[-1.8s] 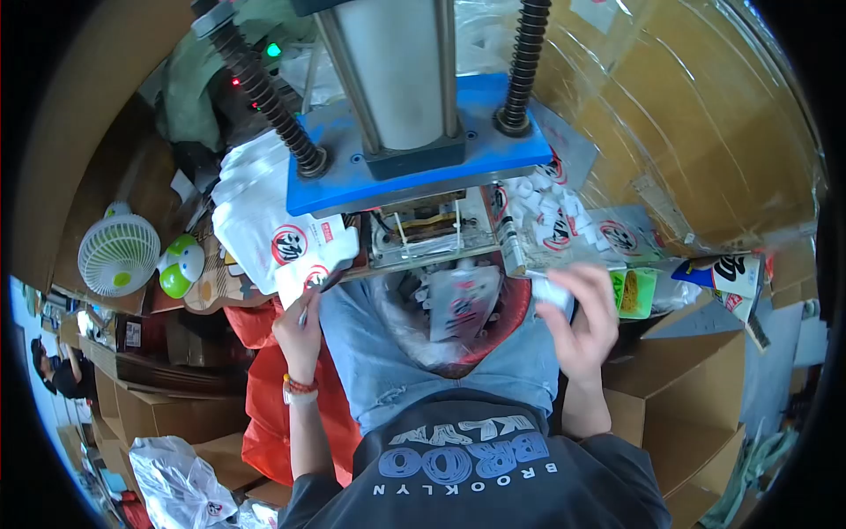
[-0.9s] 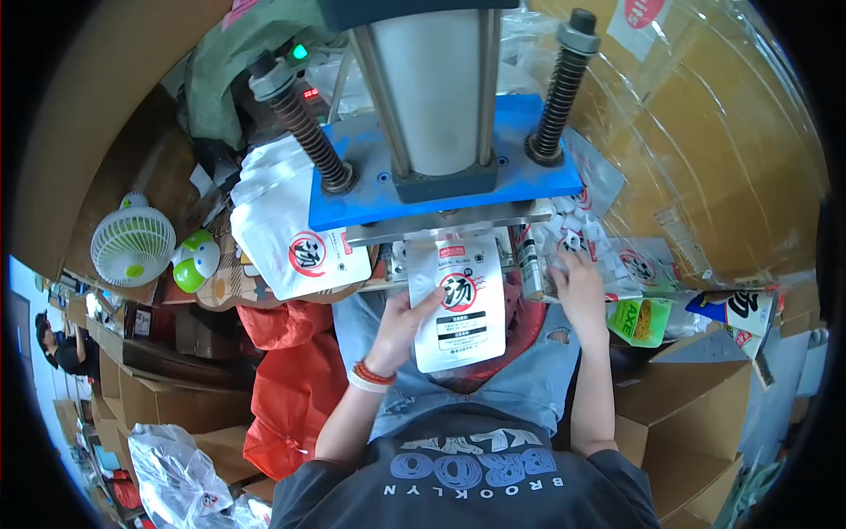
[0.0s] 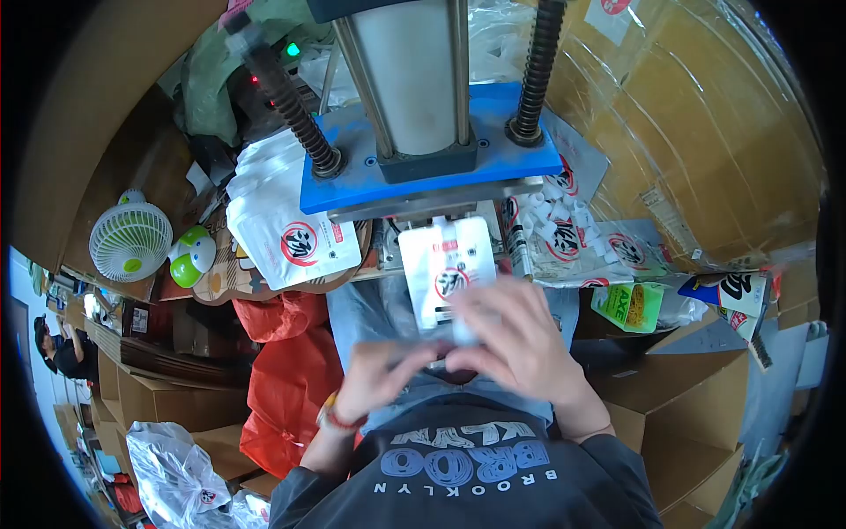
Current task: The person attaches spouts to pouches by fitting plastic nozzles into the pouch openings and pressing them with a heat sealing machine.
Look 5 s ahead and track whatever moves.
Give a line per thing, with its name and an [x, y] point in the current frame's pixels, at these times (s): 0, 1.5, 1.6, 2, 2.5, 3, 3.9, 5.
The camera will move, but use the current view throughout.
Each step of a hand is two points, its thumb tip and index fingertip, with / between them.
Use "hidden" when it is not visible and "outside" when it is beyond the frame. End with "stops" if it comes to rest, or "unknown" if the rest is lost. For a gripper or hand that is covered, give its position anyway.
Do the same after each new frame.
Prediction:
white pouch with red logo: [297, 242] [451, 315] [445, 294] [444, 272] [444, 272] hidden hidden hidden
white pouch with red logo: hidden [293, 236] [293, 236] [292, 232] [356, 303] [440, 281] [447, 266] hidden
white pouch with red logo: hidden hidden hidden hidden [289, 234] [289, 234] [355, 298] [445, 280]
white pouch with red logo: hidden hidden hidden hidden hidden hidden [279, 231] [302, 245]
white plastic spout: hidden [452, 250] [437, 224] hidden hidden hidden hidden hidden
white plastic spout: hidden hidden hidden [542, 230] [434, 307] hidden hidden hidden
left hand: [427, 361]/[432, 347] [439, 310]/[444, 305] [435, 279]/[441, 272] [356, 268]/[307, 232] [351, 336]/[364, 315] [427, 270]/[434, 266] [355, 334]/[366, 316] [345, 284]/[315, 247]
right hand: [454, 358]/[454, 304] [495, 300]/[510, 250] [552, 265]/[560, 228] [543, 245]/[543, 223] [451, 331]/[431, 307] [566, 236]/[571, 208] [445, 316]/[448, 285] [549, 280]/[548, 259]

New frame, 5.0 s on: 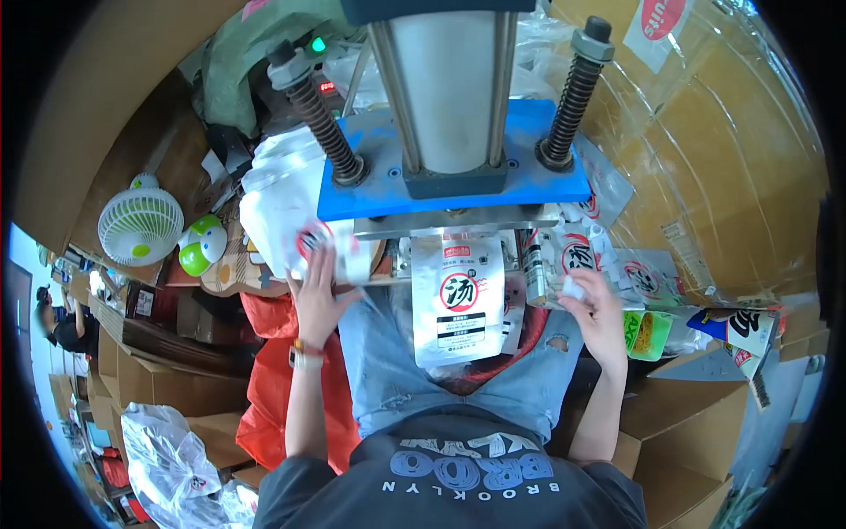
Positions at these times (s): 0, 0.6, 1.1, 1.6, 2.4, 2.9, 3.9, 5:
white pouch with red logo: [315, 246] [432, 386] [458, 298] [491, 320] [491, 320] [491, 320] hidden hidden
white pouch with red logo: hidden [296, 231] [296, 231] [335, 281] [329, 263] [368, 311] [457, 295] hidden
white pouch with red logo: hidden hidden hidden [291, 228] [291, 228] [291, 228] [295, 229] [452, 297]
white plastic spout: [574, 287] [467, 406] hidden hidden hidden hidden hidden hidden
white plastic spout: hidden hidden hidden [551, 321] [458, 354] [475, 371] hidden hidden
left hand: [356, 288]/[328, 249] [424, 401]/[429, 386] [440, 278]/[445, 274] [345, 304]/[342, 298] [340, 292]/[338, 265] [364, 345]/[376, 326] [348, 252]/[314, 220] [441, 284]/[448, 279]
right hand: [562, 304]/[564, 282] [463, 433]/[462, 399] [545, 259]/[550, 244] [525, 341]/[547, 309] [460, 370]/[459, 352] [480, 367]/[484, 352] [563, 272]/[562, 259] [563, 270]/[572, 239]

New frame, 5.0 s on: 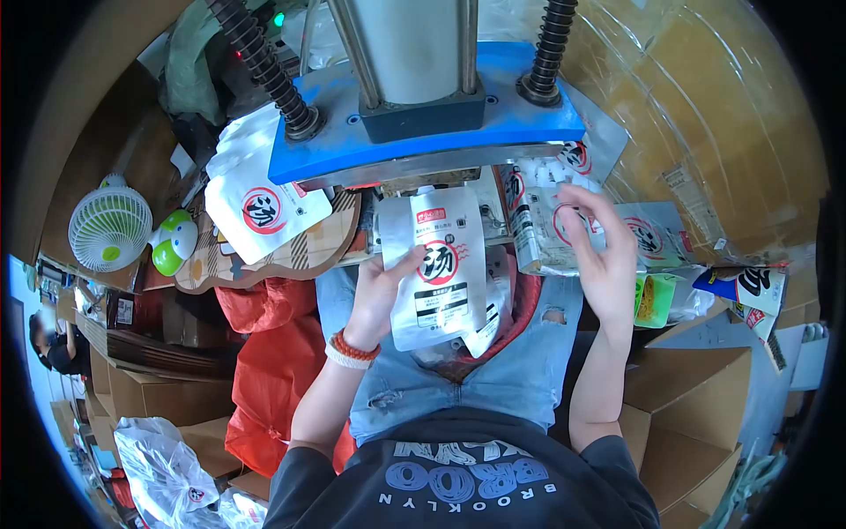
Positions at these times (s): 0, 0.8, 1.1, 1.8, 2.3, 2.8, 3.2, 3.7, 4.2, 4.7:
white pouch with red logo: [435, 268] [441, 269] [441, 269] [441, 269] [441, 269] [482, 294] [472, 298] [473, 293] [470, 291] [486, 290]
white pouch with red logo: [263, 210] [263, 210] [284, 220] [376, 354] [439, 367] [464, 381] [476, 388] [470, 392] [475, 385] [397, 370]
white plastic spout: [426, 192] hidden hidden hidden hidden hidden hidden [468, 257] hidden hidden
white plastic spout: hidden hidden [555, 203] [436, 405] [461, 370] [452, 400] [472, 412] [469, 412] [477, 393] [362, 332]
left hand: [420, 253]/[429, 248] [304, 188]/[283, 164] [331, 263]/[314, 227] [357, 396]/[368, 380] [408, 385]/[422, 372] [428, 392]/[435, 380] [438, 399]/[447, 387] [436, 403]/[443, 390] [444, 396]/[449, 384] [359, 371]/[365, 385]
right hand: [560, 223]/[566, 189] [546, 208]/[544, 179] [550, 213]/[551, 194] [458, 428]/[447, 415] [477, 396]/[469, 369] [476, 273]/[497, 254] [463, 283]/[500, 252] [472, 272]/[509, 250] [428, 313]/[454, 278] [529, 337]/[521, 321]

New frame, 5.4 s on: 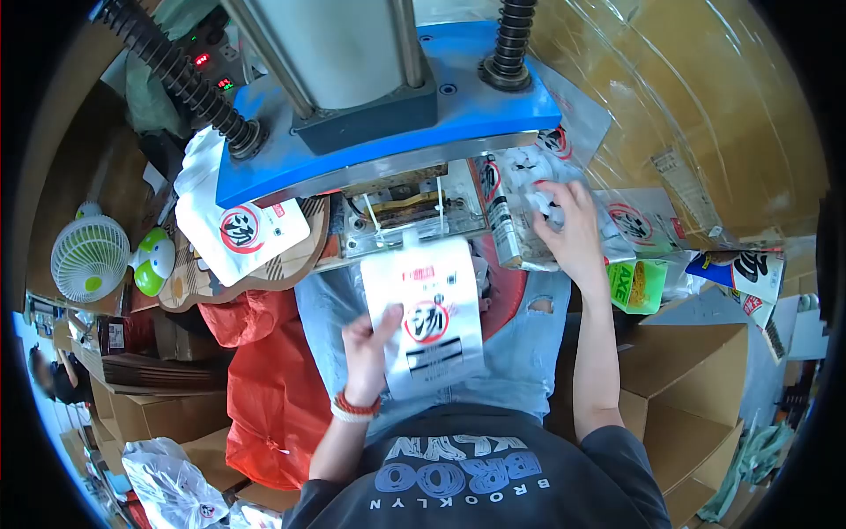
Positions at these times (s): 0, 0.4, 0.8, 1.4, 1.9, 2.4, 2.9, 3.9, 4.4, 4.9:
white pouch with red logo: [424, 319] [409, 269] [412, 272] hidden hidden hidden hidden hidden hidden hidden
white pouch with red logo: [241, 229] [241, 229] [285, 275] [414, 315] [398, 262] [398, 262] hidden hidden hidden hidden
white pouch with red logo: hidden hidden [237, 227] [237, 227] [237, 227] [316, 303] [416, 289] [398, 264] hidden hidden
white pouch with red logo: hidden hidden hidden hidden hidden [228, 230] [228, 230] [330, 348] [399, 274] [406, 274]
white pouch with red logo: hidden hidden hidden hidden hidden hidden hidden [225, 229] [225, 229] [270, 267]
white plastic spout: [542, 202] [590, 213] [516, 345] [417, 239] hidden hidden hidden hidden hidden hidden
white plastic spout: hidden hidden hidden hidden [536, 248] [408, 326] [404, 202] hidden hidden hidden
left hand: [392, 313]/[400, 312] [385, 252]/[391, 252] [291, 300]/[285, 281] [409, 319]/[411, 311] [333, 248]/[276, 210] [318, 343]/[330, 319] [394, 266]/[404, 259] [336, 369]/[348, 349] [398, 248]/[405, 238] [287, 292]/[278, 272]
right hand: [538, 212]/[545, 190] [584, 216]/[591, 198] [486, 366]/[514, 327] [453, 337]/[483, 247] [536, 262]/[535, 247] [427, 351]/[421, 319] [548, 277]/[587, 214] [419, 421]/[400, 408] [545, 217]/[551, 192] [526, 290]/[551, 260]

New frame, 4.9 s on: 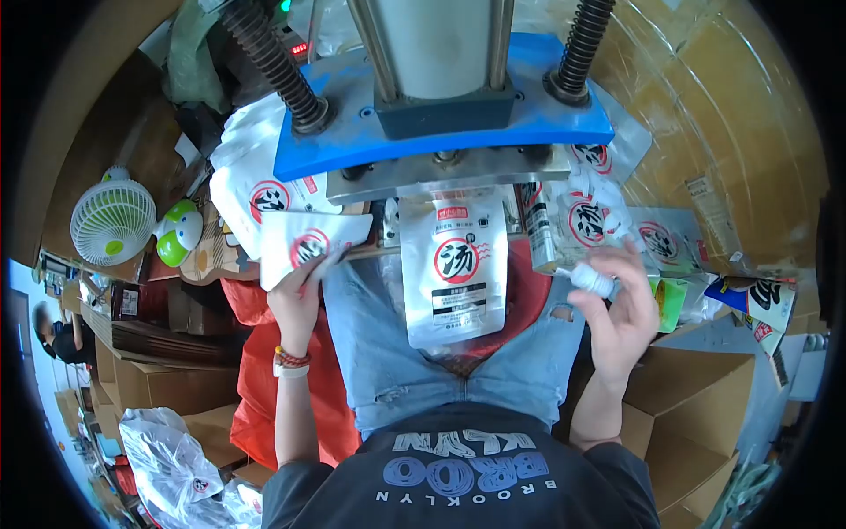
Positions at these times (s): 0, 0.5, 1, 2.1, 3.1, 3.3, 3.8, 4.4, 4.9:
white pouch with red logo: [309, 247] [436, 374] [459, 327] [463, 277] hidden hidden hidden hidden hidden
white pouch with red logo: [268, 201] [268, 201] [268, 201] [334, 304] [447, 241] [447, 241] [447, 241] hidden hidden
white pouch with red logo: hidden hidden hidden [254, 206] [271, 203] [308, 245] [449, 297] [455, 217] [455, 217]
white pouch with red logo: hidden hidden hidden hidden hidden [258, 192] [258, 192] [261, 191] [372, 295]
white plastic spout: [591, 279] [472, 412] [494, 328] hidden hidden hidden hidden hidden hidden
white plastic spout: hidden hidden hidden [470, 313] hidden hidden [453, 196] hidden hidden
white plastic spout: hidden hidden hidden hidden [584, 208] [573, 256] [482, 271] hidden hidden
white plastic spout: hidden hidden hidden hidden hidden hidden hidden [592, 218] [441, 330]
left hand: [320, 275]/[313, 255] [425, 392]/[427, 369] [440, 337]/[448, 324] [337, 329]/[352, 305] [337, 249]/[307, 211] [318, 287]/[319, 265] [446, 327]/[444, 313] [333, 223]/[297, 194] [368, 336]/[374, 313]
right hand: [566, 292]/[592, 266] [472, 443]/[471, 411] [482, 370]/[485, 305] [486, 327]/[483, 296] [580, 224]/[586, 202] [550, 280]/[575, 237] [485, 317]/[499, 232] [588, 230]/[595, 207] [455, 361]/[439, 337]

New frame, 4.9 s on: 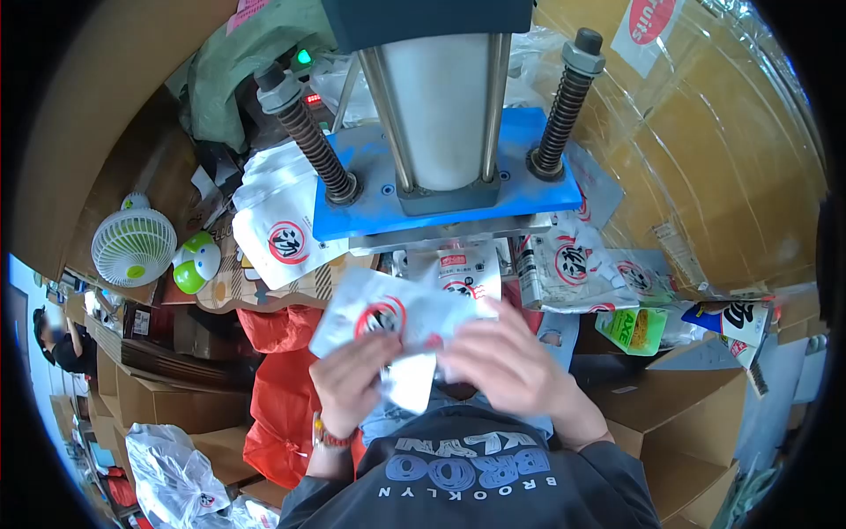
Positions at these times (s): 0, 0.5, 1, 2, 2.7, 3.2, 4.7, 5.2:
white pouch with red logo: [391, 331] [454, 304] [454, 306] hidden hidden hidden hidden hidden
white pouch with red logo: [288, 242] [288, 242] [330, 265] [451, 304] [452, 333] [452, 333] hidden hidden
white pouch with red logo: hidden hidden [282, 235] [282, 235] [340, 304] [326, 281] [454, 305] [454, 305]
white pouch with red logo: hidden hidden hidden hidden [283, 241] [283, 241] [331, 292] [431, 383]
white plastic spout: [446, 357] [441, 242] hidden hidden hidden hidden hidden hidden
white plastic spout: hidden hidden hidden hidden [533, 333] [472, 346] hidden hidden
white plastic spout: hidden hidden hidden hidden hidden hidden [560, 278] [477, 397]
left hand: [386, 363]/[392, 345] [439, 285]/[444, 278] [364, 306]/[351, 269] [436, 288]/[442, 285] [343, 325]/[344, 313] [337, 309]/[339, 287] [339, 312]/[340, 300] [431, 393]/[436, 374]
right hand: [455, 380]/[444, 361] [564, 241]/[568, 219] [539, 251]/[538, 228] [556, 261]/[570, 230] [520, 350]/[540, 313] [472, 364]/[479, 339] [558, 287]/[566, 261] [469, 414]/[466, 372]

